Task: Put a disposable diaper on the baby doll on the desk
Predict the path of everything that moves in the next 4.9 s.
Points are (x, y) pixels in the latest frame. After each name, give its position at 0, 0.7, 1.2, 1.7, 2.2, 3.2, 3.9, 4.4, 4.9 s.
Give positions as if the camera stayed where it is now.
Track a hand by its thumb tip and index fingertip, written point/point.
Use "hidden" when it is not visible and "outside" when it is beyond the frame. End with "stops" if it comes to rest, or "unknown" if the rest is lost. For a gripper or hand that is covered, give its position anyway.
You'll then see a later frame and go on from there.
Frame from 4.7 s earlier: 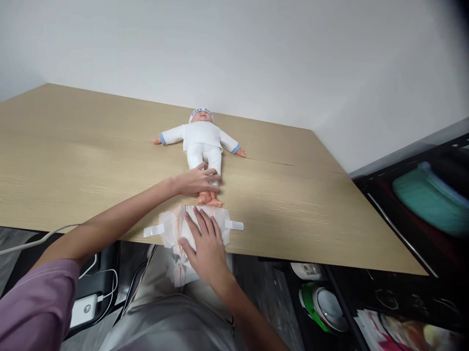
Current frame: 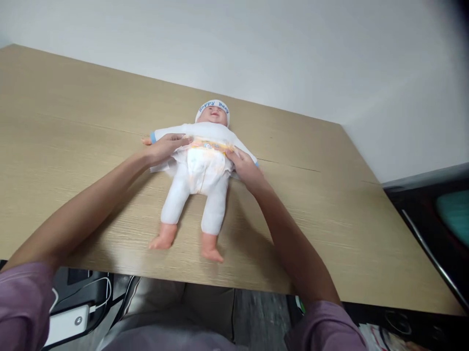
white disposable diaper: (205, 166) (205, 177) (205, 178) (203, 178) (204, 173) (199, 176) (198, 172) (205, 182) (205, 174)
left hand: (196, 137)/(192, 148) (235, 166)/(232, 156) (234, 182)/(232, 158) (229, 179)/(232, 152) (173, 164)/(179, 151) (194, 142)/(181, 154) (189, 140)/(184, 147) (195, 206)/(190, 208) (201, 195)/(184, 194)
right hand: (225, 145)/(220, 152) (235, 175)/(243, 178) (243, 164)/(243, 177) (231, 169)/(225, 160) (231, 177)/(221, 160) (184, 156)/(187, 133) (205, 141)/(199, 132) (200, 223)/(202, 220) (205, 194)/(205, 192)

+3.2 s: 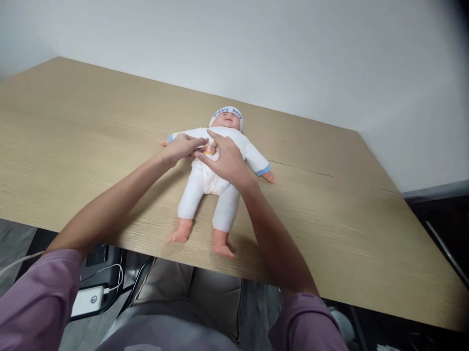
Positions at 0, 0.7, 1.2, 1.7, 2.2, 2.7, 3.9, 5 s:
left hand: (209, 140)/(197, 151) (205, 138)/(199, 145) (208, 196)/(203, 199) (213, 188)/(198, 187) (212, 186)/(202, 184) (211, 186)/(200, 178) (210, 178)/(206, 177) (190, 148)/(187, 130)
right hand: (199, 152)/(203, 132) (219, 140)/(215, 131) (212, 211)/(215, 209) (217, 188)/(216, 187) (216, 189)/(218, 186) (219, 189)/(227, 182) (224, 184)/(228, 192) (248, 164)/(259, 149)

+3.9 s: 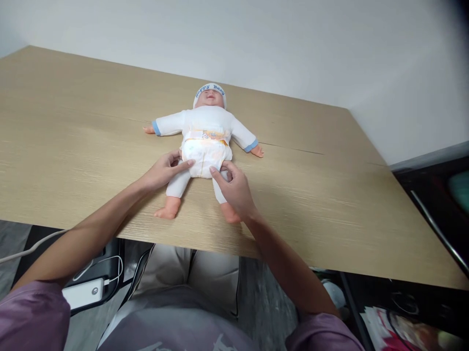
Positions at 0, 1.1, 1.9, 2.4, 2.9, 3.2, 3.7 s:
baby doll in white outfit: (207, 137) (206, 137) (224, 327) (189, 325) (190, 312) (194, 338) (194, 314)
white disposable diaper: (204, 155) (205, 154) outside (217, 341) (213, 316) (216, 324) (220, 314)
left hand: (196, 161)/(194, 161) (175, 135)/(171, 116) (161, 313)/(151, 289) (153, 341)/(142, 309) (143, 344)/(146, 301) outside/(206, 311) (219, 323)/(219, 303)
right hand: (210, 166)/(216, 174) (236, 146)/(247, 131) (277, 263)/(270, 241) (218, 282)/(212, 261) (225, 288)/(220, 275) (224, 291)/(220, 288) (228, 266)/(225, 266)

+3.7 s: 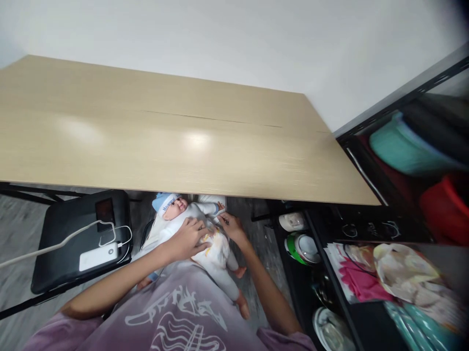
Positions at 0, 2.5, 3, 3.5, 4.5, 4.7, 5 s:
baby doll in white outfit: (192, 235) (191, 234) (189, 235) (190, 235) (183, 254) (181, 252) (197, 236)
white disposable diaper: (213, 248) (224, 214) (219, 212) (214, 210) stops
left hand: (212, 245)/(212, 236) (221, 264)/(221, 247) (221, 265)/(221, 246) (221, 267)/(220, 249) (154, 263)/(147, 251) (156, 262)/(152, 245) (154, 244)/(151, 225)
right hand: (217, 215)/(216, 219) (214, 211)/(220, 203) unknown

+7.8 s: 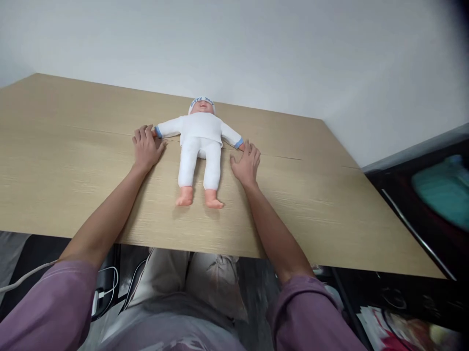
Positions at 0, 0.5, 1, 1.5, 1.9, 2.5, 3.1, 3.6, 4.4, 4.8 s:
baby doll in white outfit: (201, 136) (201, 136) (201, 136) (201, 136) (201, 136) (201, 136) (201, 136) (199, 134) (194, 118) (197, 130)
white disposable diaper: (218, 280) (218, 280) (218, 278) (207, 294) (188, 265) (187, 257) (188, 247) (188, 254) (195, 179) (192, 181)
left hand: (169, 141)/(155, 127) (185, 294)/(192, 291) unknown
right hand: (233, 156)/(246, 141) (243, 263)/(253, 257) (227, 285)/(228, 273) outside/(222, 303) (204, 294)/(216, 268) (174, 236)/(177, 211) (174, 238)/(177, 213) (175, 224)/(182, 198) (184, 150)/(184, 144) (210, 166)/(220, 145)

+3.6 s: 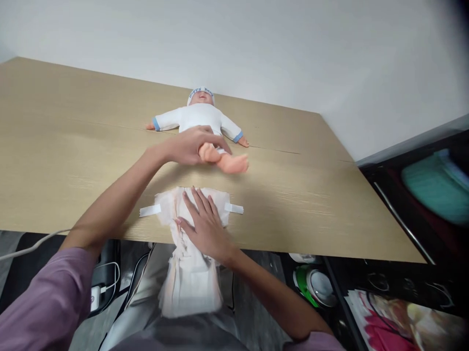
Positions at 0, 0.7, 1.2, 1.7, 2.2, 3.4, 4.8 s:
baby doll in white outfit: (201, 127) (197, 110) (200, 123) (197, 133) stops
white disposable diaper: (191, 249) (195, 174) (193, 176) (193, 176) (195, 179) (197, 155) (194, 163)
left hand: (213, 162)/(228, 155) (225, 138)/(226, 121) (216, 159)/(224, 144) (167, 177)/(185, 171) (182, 191)/(185, 178) (188, 130)/(182, 138) (216, 157)/(216, 141)
right hand: (177, 220)/(183, 193) (183, 144)/(183, 137) (212, 160)/(223, 139) (225, 180)/(213, 175) (211, 195)/(208, 175) unknown

